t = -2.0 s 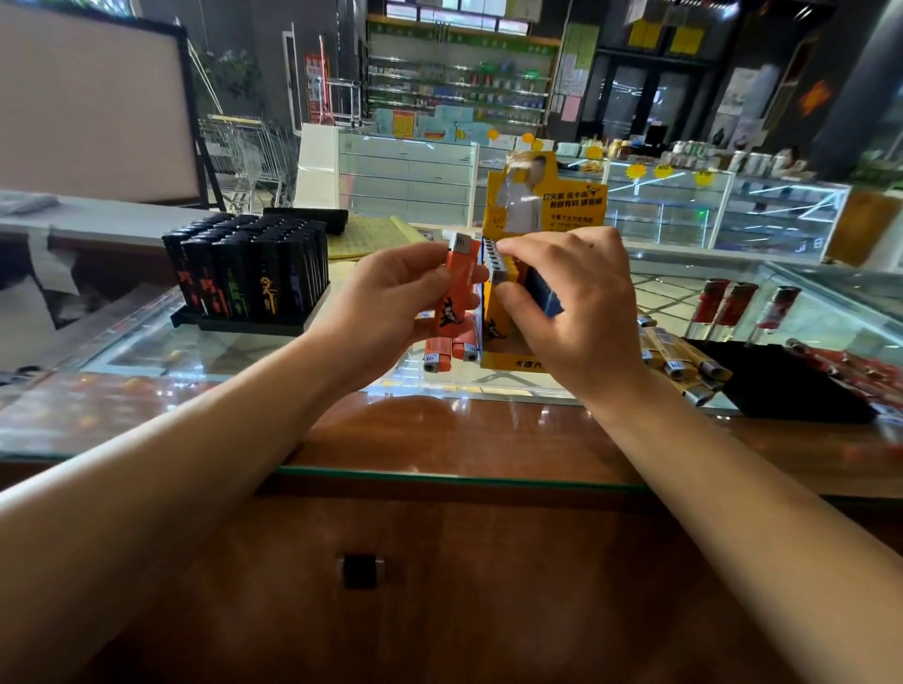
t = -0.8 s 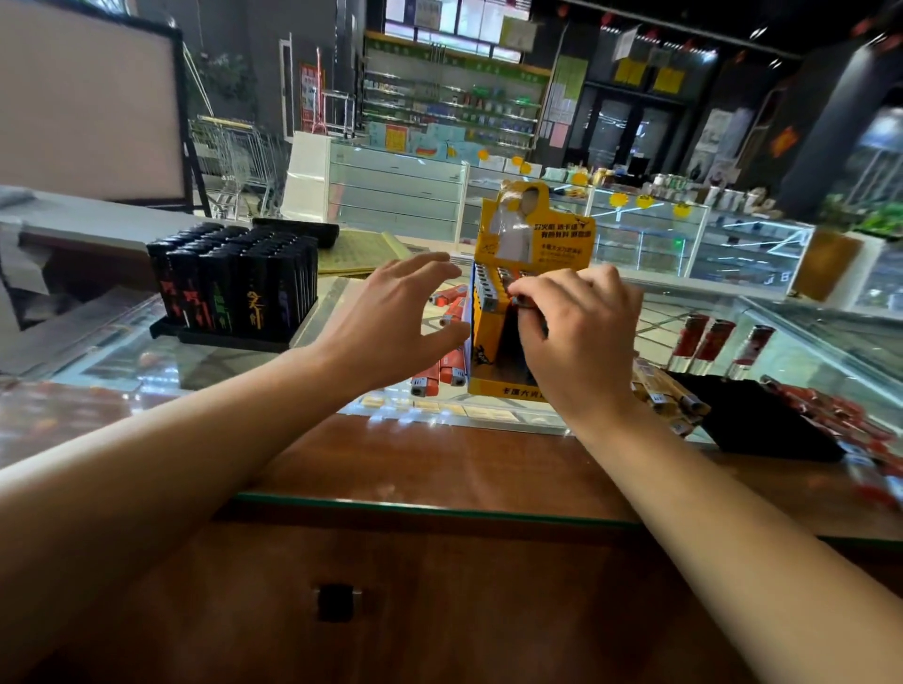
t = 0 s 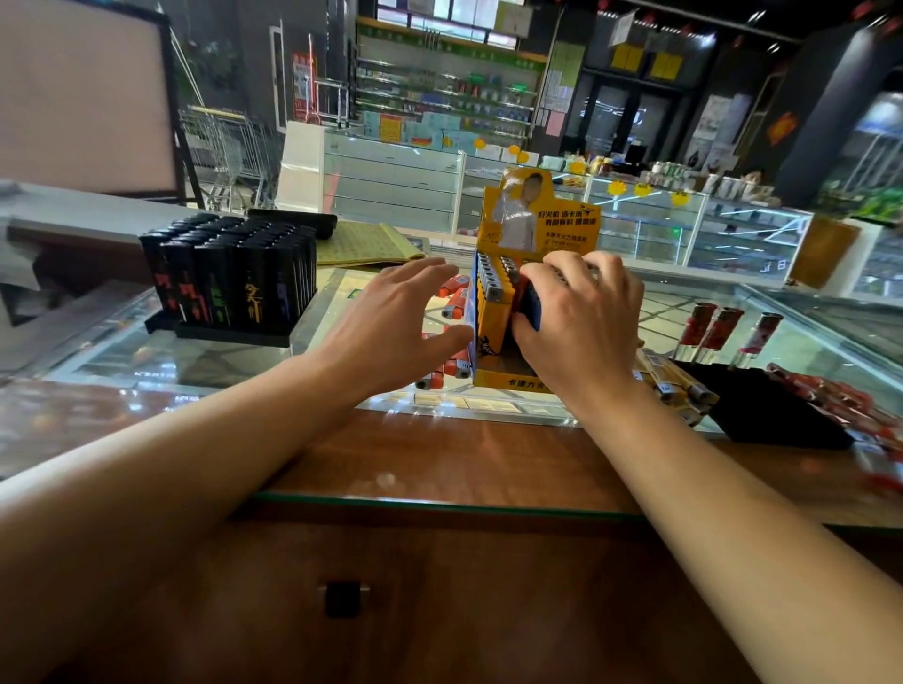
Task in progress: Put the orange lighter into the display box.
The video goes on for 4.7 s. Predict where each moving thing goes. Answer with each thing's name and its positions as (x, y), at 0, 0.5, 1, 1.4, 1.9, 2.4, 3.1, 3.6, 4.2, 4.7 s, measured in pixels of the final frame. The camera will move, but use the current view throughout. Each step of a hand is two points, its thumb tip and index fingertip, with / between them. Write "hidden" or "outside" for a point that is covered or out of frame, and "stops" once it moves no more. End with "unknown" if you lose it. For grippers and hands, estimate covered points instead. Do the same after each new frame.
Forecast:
yellow lighter: hidden hidden hidden (405, 358) (399, 357) (420, 370) (439, 370) (505, 333) (511, 315) (496, 325)
orange lighter: (457, 362) (455, 366) (447, 401) (440, 389) (438, 403) hidden hidden (441, 385) (451, 341) (480, 306)
orange lighter: (432, 378) (417, 377) (403, 376) hidden hidden hidden hidden (404, 336) (417, 297) (430, 283)
left hand: (473, 324)/(458, 256) (469, 375)/(475, 322) (430, 403)/(450, 361) (454, 366)/(388, 349) (439, 391)/(386, 357) (412, 374)/(396, 362) (445, 365)/(437, 345) (446, 343)/(420, 345) (433, 327)/(447, 309) (457, 308)/(466, 279)
right hand: (524, 301)/(533, 269) (524, 316)/(530, 270) (498, 383)/(499, 331) (467, 378)/(472, 326) (464, 383)/(471, 330) (470, 386)/(476, 343) (469, 375)/(455, 337) (543, 324)/(535, 293) (530, 286)/(536, 266) (496, 292)/(498, 273)

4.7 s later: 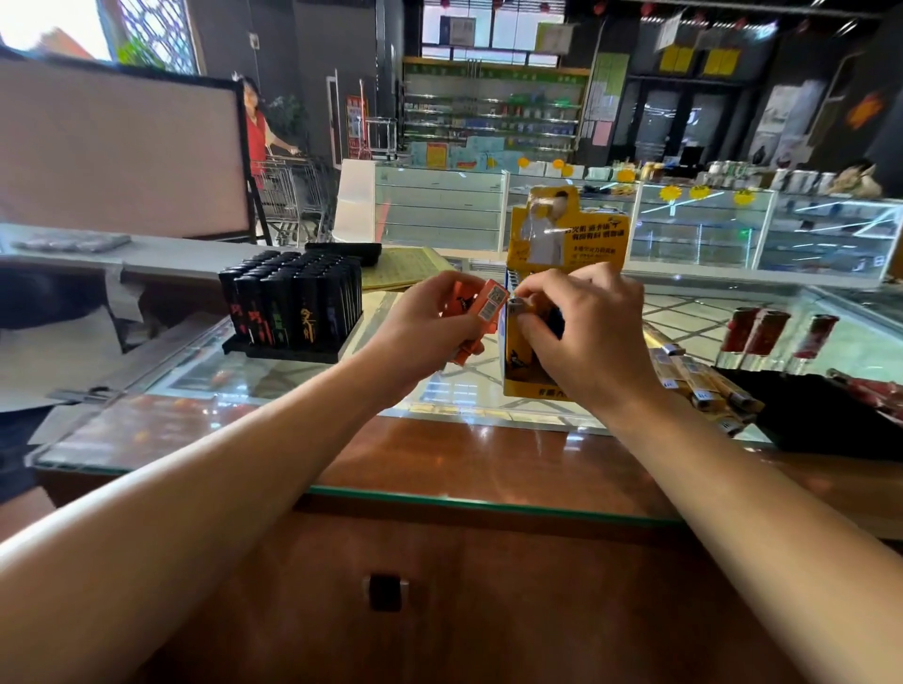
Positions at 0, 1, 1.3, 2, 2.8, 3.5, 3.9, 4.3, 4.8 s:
orange lighter: (478, 317) (488, 316) (495, 326) (490, 291) (522, 317) (562, 296) (551, 308) hidden hidden
orange lighter: (457, 300) (451, 309) (454, 307) (439, 286) (460, 304) (447, 286) (451, 290) (457, 295) (467, 298)
left hand: (483, 322)/(491, 295) (491, 326)/(485, 297) (492, 323)/(491, 304) (489, 292)/(479, 293) (499, 322)/(500, 305) (450, 305)/(455, 292) (457, 308)/(460, 300) (468, 305)/(471, 295) (461, 333)/(468, 291)
right hand: (518, 305)/(521, 288) (526, 317)/(530, 280) (528, 310)/(520, 283) (495, 322)/(512, 311) (547, 296)/(543, 275) (575, 293)/(576, 280) (568, 300)/(559, 291) (551, 309)/(554, 280) (555, 307)/(552, 275)

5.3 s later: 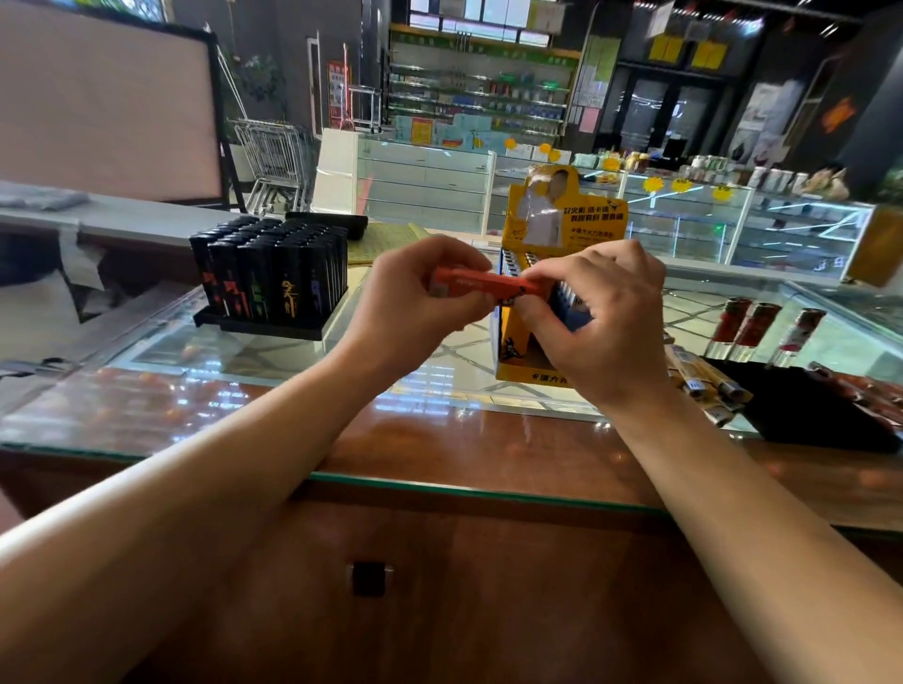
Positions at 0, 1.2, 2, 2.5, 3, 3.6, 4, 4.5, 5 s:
orange lighter: (487, 285) (575, 262) (563, 279) (545, 288) hidden hidden hidden hidden hidden
orange lighter: hidden hidden hidden (478, 301) (478, 301) (477, 306) (468, 292) (434, 346) (454, 351)
orange lighter: hidden hidden hidden (473, 282) (473, 282) (466, 280) (462, 278) (432, 328) (438, 340)
left hand: (490, 304)/(485, 273) (497, 309)/(495, 270) (507, 330)/(486, 255) (488, 325)/(470, 250) (466, 313)/(461, 254) (493, 305)/(499, 276) (475, 312)/(485, 290) (422, 365)/(453, 344) (440, 365)/(434, 313)
right hand: (516, 287)/(525, 272) (615, 249)/(622, 229) (579, 273)/(584, 255) (550, 291)/(549, 267) (550, 276)/(550, 247) (492, 272)/(501, 229) (494, 266)/(505, 225) (485, 315)/(498, 262) (510, 345)/(525, 287)

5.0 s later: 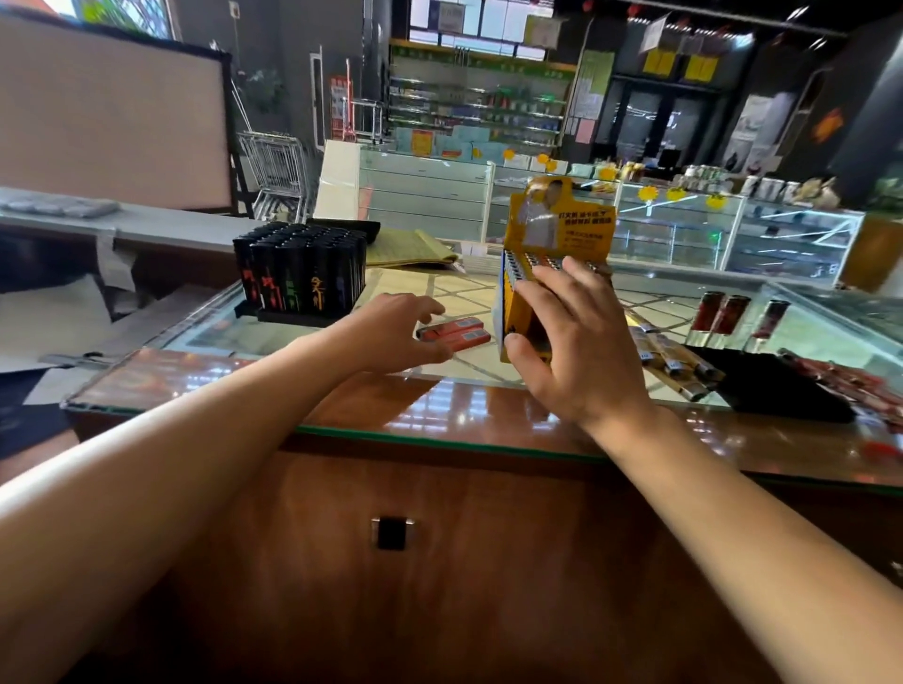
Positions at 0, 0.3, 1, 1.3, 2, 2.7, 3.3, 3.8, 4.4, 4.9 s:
orange lighter: (463, 338) (471, 334) (496, 306) (518, 321) (502, 345) (573, 306) (546, 298) (545, 298) hidden hidden
orange lighter: (449, 329) (462, 324) (474, 286) (479, 288) (477, 290) (478, 281) (474, 282) (475, 288) (481, 299) (486, 318)
left hand: (451, 351)/(444, 306) (468, 340)/(444, 325) (487, 326)/(471, 302) (501, 317)/(489, 307) (492, 328)/(483, 326) (474, 308)/(472, 299) (468, 307)/(470, 300) (471, 310)/(476, 298) (489, 321)/(486, 296) (491, 333)/(489, 292)
right hand: (513, 328)/(525, 280) (516, 320)/(527, 276) (528, 319)/(540, 277) (517, 331)/(522, 294) (498, 345)/(504, 286) (593, 287)/(593, 259) (558, 285)/(559, 270) (549, 297)/(549, 270) (508, 310)/(512, 297) (513, 310)/(523, 306)

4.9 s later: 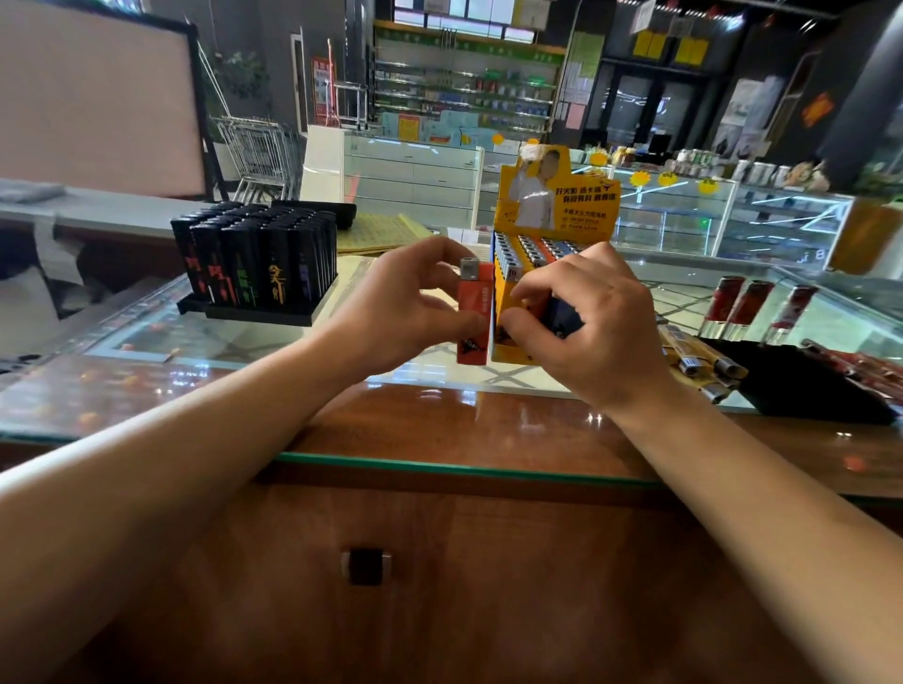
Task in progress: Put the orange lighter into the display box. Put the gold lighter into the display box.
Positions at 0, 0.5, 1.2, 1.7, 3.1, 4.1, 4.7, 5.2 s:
yellow display box: (553, 254) (553, 254) (553, 254) (553, 254) (557, 256) (466, 249) stops
orange lighter: (474, 310) (491, 317) (550, 289) (541, 296) hidden hidden (434, 293) (434, 293)
left hand: (480, 327)/(477, 278) (498, 337)/(484, 310) (508, 332)/(503, 249) (499, 330)/(497, 240) (553, 309)/(551, 252) (465, 300)/(460, 243) (687, 376)/(694, 318) (727, 386)/(738, 352)
right hand: (506, 299)/(518, 295) (499, 307)/(504, 274) (561, 275)/(564, 247) (543, 284)/(545, 254) (587, 361)/(602, 268) (505, 349)/(517, 260) (715, 388)/(729, 315) (745, 393)/(764, 321)

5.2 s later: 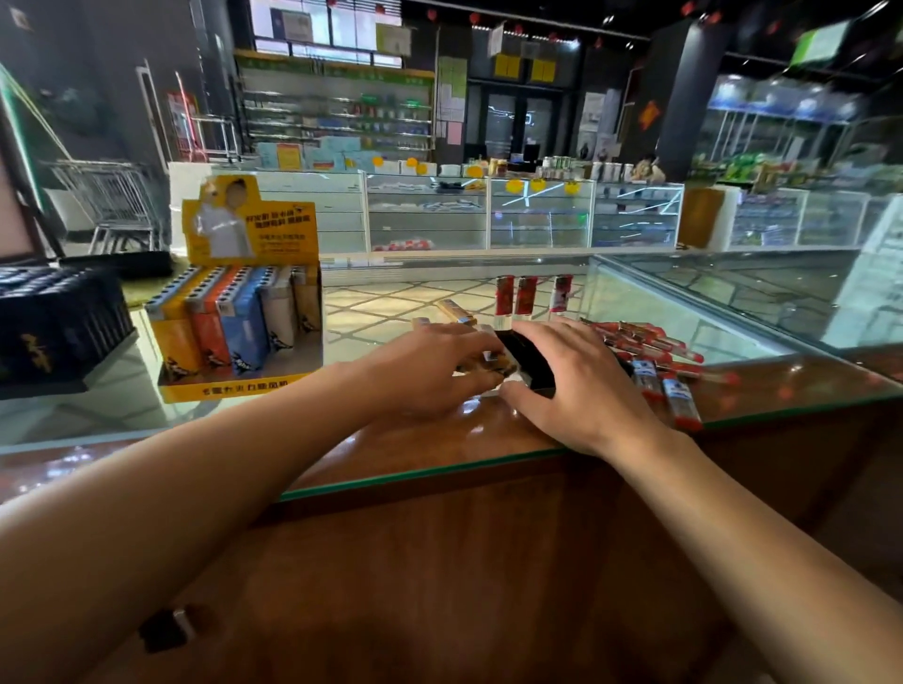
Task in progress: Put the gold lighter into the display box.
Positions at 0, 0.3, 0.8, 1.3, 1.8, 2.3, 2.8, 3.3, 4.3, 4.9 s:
gold lighter: hidden (428, 354) (443, 350) (431, 351) (426, 340) (391, 317) (318, 318) (245, 371) (305, 296) (297, 288)
pair of gold lighters: hidden (417, 338) (432, 334) (422, 340) (412, 331) (331, 334) (254, 322) (204, 341) (225, 324) (237, 331)
left hand: (493, 373)/(507, 341) (435, 376)/(445, 363) (433, 364)/(431, 339) (419, 365)/(405, 356) (413, 355)/(409, 340) (353, 368)/(359, 338) (296, 316)/(294, 315) (275, 353)/(250, 342) (250, 336)/(248, 330) (252, 365)/(254, 342)
right hand: (500, 377)/(512, 313) (489, 374)/(504, 312) (464, 370)/(476, 309) (466, 371)/(476, 314) (456, 362)/(461, 302) (419, 318)/(421, 310) (340, 340)/(344, 340) (271, 343)/(256, 343) (320, 270)/(318, 260) (308, 266)/(304, 254)

